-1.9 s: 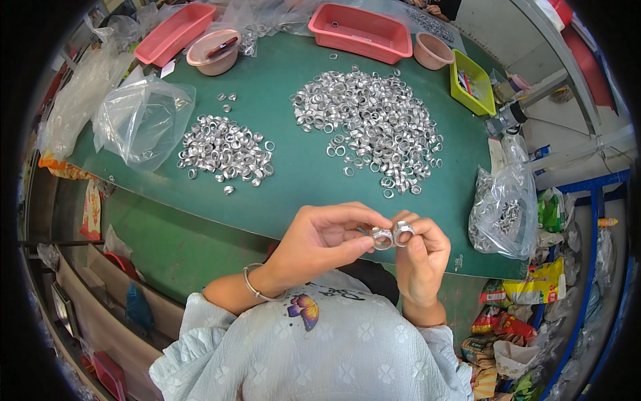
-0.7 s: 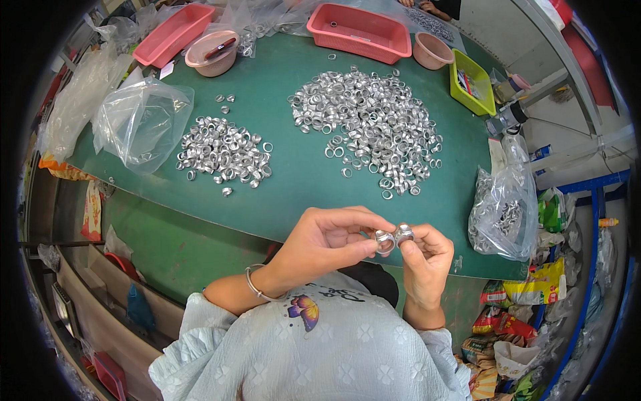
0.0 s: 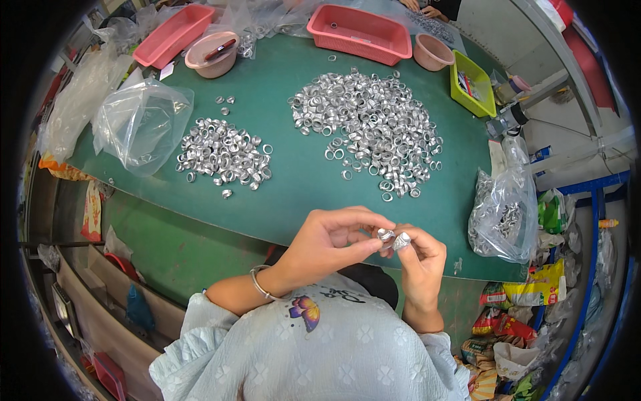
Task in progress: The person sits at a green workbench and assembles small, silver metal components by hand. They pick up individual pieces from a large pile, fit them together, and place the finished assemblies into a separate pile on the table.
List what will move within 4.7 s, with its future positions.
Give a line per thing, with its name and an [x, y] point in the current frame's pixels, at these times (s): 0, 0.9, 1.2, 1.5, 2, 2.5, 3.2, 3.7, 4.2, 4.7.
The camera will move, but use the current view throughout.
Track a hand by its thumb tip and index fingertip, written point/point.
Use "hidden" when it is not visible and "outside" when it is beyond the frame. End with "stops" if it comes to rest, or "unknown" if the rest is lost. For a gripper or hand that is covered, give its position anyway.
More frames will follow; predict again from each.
silver metal ring: [386, 237] [389, 228] [389, 231] [384, 231] [426, 205] [448, 179] [458, 175] [466, 172] stops
silver metal ring: [402, 241] [399, 234] [398, 236] [391, 235] [428, 206] hidden hidden [475, 169] stops
left hand: [377, 244]/[393, 228] [381, 238]/[395, 221] [387, 245]/[398, 224] [386, 242]/[395, 227] [391, 230]/[397, 210] [383, 226]/[389, 211] [373, 196]/[384, 184] [382, 202]/[392, 188] [349, 205]/[368, 191] [357, 219]/[370, 213]
right hand: [398, 242]/[387, 237] [396, 235]/[388, 231] [394, 236]/[389, 232] [390, 238]/[391, 230] [428, 207]/[425, 209] [452, 178]/[456, 179] [453, 167]/[462, 160] [398, 197]/[405, 177] [428, 174]/[432, 157] [426, 192]/[426, 189]

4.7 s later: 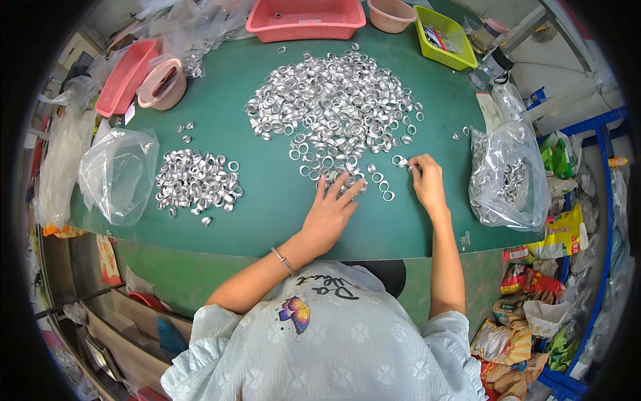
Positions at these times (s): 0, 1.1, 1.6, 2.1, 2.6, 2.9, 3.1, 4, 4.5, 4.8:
bunch of silver rings: hidden [363, 216] [360, 217] [356, 221] [351, 225] [347, 223] [347, 224] [361, 223] [355, 226] [356, 220]
silver metal ring: hidden [388, 196] [391, 214] [371, 225] [372, 223] [367, 223] [366, 225] hidden hidden hidden
silver metal ring: hidden [383, 186] [383, 186] [383, 186] [386, 191] [388, 214] [386, 222] [381, 227] hidden hidden
silver metal ring: [412, 166] [409, 181] [409, 181] [409, 181] [409, 181] [409, 181] [409, 181] [409, 181] [412, 180] [396, 194]
left hand: [341, 214]/[354, 205] [352, 204]/[371, 213] [351, 205]/[369, 218] [365, 221]/[377, 222] [369, 234]/[374, 215] [370, 236]/[373, 212] [373, 237]/[376, 213] [375, 233]/[380, 218] [356, 217]/[369, 217] [363, 214]/[372, 208]
right hand: [415, 167]/[414, 163] [383, 202]/[391, 186] [403, 207]/[387, 203] [373, 227]/[380, 211] [383, 198]/[389, 183] [395, 223]/[388, 201] [393, 232]/[388, 208] [379, 237]/[389, 213] [411, 188]/[416, 175] [398, 199]/[397, 189]

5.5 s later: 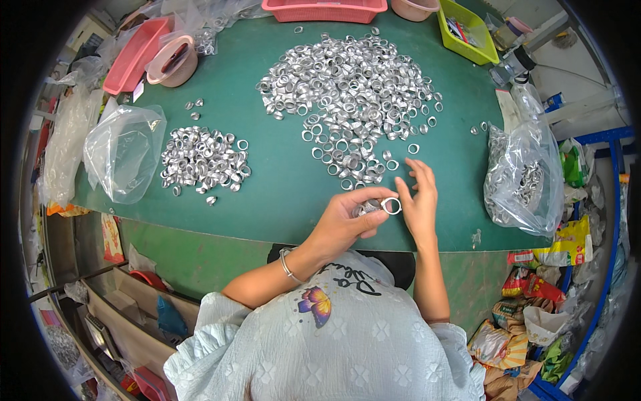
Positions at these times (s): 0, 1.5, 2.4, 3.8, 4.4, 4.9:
bunch of silver rings: [367, 209] [363, 212] [355, 219] [361, 225] [360, 211] [364, 214]
silver metal ring: [393, 164] [395, 209] hidden hidden hidden hidden
silver metal ring: [414, 148] [414, 148] [414, 148] [412, 151] [391, 205] [383, 208]
left hand: [387, 213]/[395, 196] [391, 221]/[393, 202] [365, 198]/[376, 204] [376, 213]/[383, 211] [388, 218]/[392, 193] [388, 217]/[393, 201]
right hand: [401, 181]/[408, 164] [405, 214]/[400, 199] [397, 163]/[392, 154] [415, 154]/[424, 147] [402, 200]/[381, 206] [395, 203]/[383, 214]

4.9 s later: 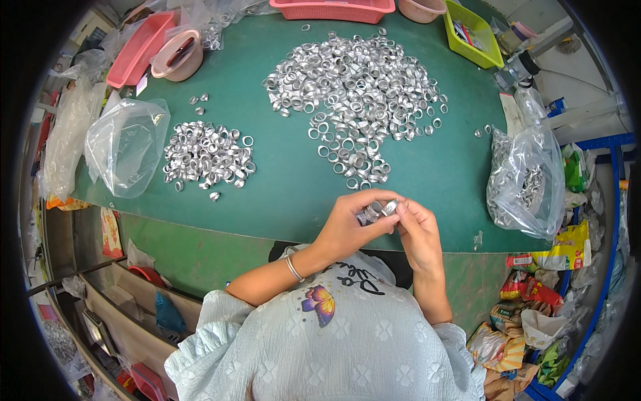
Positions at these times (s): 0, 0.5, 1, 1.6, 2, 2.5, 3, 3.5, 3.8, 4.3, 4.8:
bunch of silver rings: [371, 213] [335, 211] hidden hidden hidden hidden hidden hidden hidden hidden hidden
bunch of silver rings: hidden [379, 173] [381, 176] [402, 175] [386, 198] [382, 197] [397, 200] [400, 213] [389, 215] [390, 206] [356, 207]
left hand: [394, 216]/[399, 200] [335, 183]/[346, 191] [218, 128]/[214, 127] [277, 149]/[276, 128] [378, 203]/[386, 179] [369, 185]/[374, 174] [355, 184]/[370, 173] [374, 206]/[388, 182] [382, 212]/[389, 195] [366, 192]/[372, 192] [378, 214]/[385, 203]
right hand: [401, 202]/[388, 214] [376, 185]/[383, 163] [385, 183]/[387, 174] [407, 173]/[401, 168] [391, 191]/[381, 185] [400, 180]/[374, 178] [408, 182]/[389, 177] [419, 191]/[386, 214] [409, 196]/[375, 217] [378, 209]/[386, 191] [371, 223]/[375, 199]

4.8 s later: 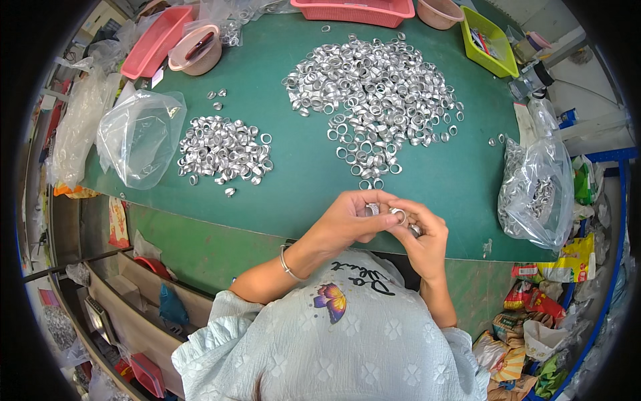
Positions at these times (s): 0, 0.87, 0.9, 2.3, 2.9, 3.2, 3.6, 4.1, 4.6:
bunch of silver rings: [373, 210] hidden hidden [353, 220] [355, 217] [355, 215] [356, 213] stops
silver metal ring: hidden hidden hidden hidden [395, 170] [396, 171] [385, 205] [377, 204] [381, 209]
silver metal ring: hidden hidden hidden hidden hidden hidden [405, 181] [406, 183] [402, 201]
left hand: [395, 218]/[401, 207] [399, 224]/[407, 204] [400, 224]/[408, 205] [366, 198]/[377, 195] [369, 202]/[379, 203] [368, 202]/[375, 196] [386, 216]/[386, 191] [373, 198]/[381, 204] [382, 216]/[389, 197]
right hand: [387, 226]/[391, 202] [414, 212]/[415, 174] [413, 214]/[415, 174] [385, 186]/[388, 168] [390, 179]/[395, 168] [392, 179]/[397, 165] [397, 201]/[383, 200] [401, 192]/[409, 183] [418, 199]/[407, 199]

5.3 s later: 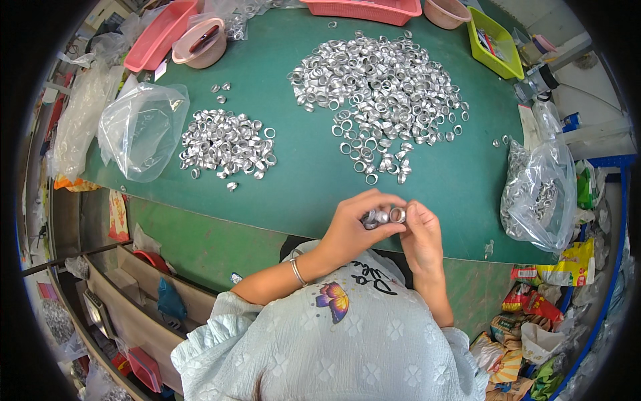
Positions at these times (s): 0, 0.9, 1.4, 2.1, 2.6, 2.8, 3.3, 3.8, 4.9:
bunch of silver rings: [374, 219] [372, 210] [372, 210] [376, 207] [375, 212] [369, 206] [373, 208] [328, 182] hidden
silver metal ring: [402, 178] [411, 203] [395, 210] [390, 208] hidden hidden hidden hidden hidden
silver metal ring: [407, 170] [407, 170] [407, 170] [416, 177] [415, 196] [413, 201] [399, 209] hidden hidden
left hand: [398, 221]/[400, 202] [390, 212]/[394, 206] [394, 217]/[395, 208] [387, 216]/[395, 200] [386, 213]/[396, 202] [385, 208]/[393, 199] [392, 216]/[396, 201] [347, 181]/[347, 175] [252, 122]/[248, 117]
right hand: [412, 205]/[401, 216] [419, 203]/[415, 192] [401, 217]/[406, 212] [411, 182]/[416, 171] [419, 203]/[412, 186] [420, 207]/[407, 191] [396, 221]/[399, 199] [410, 174]/[415, 159] [410, 180]/[412, 178]

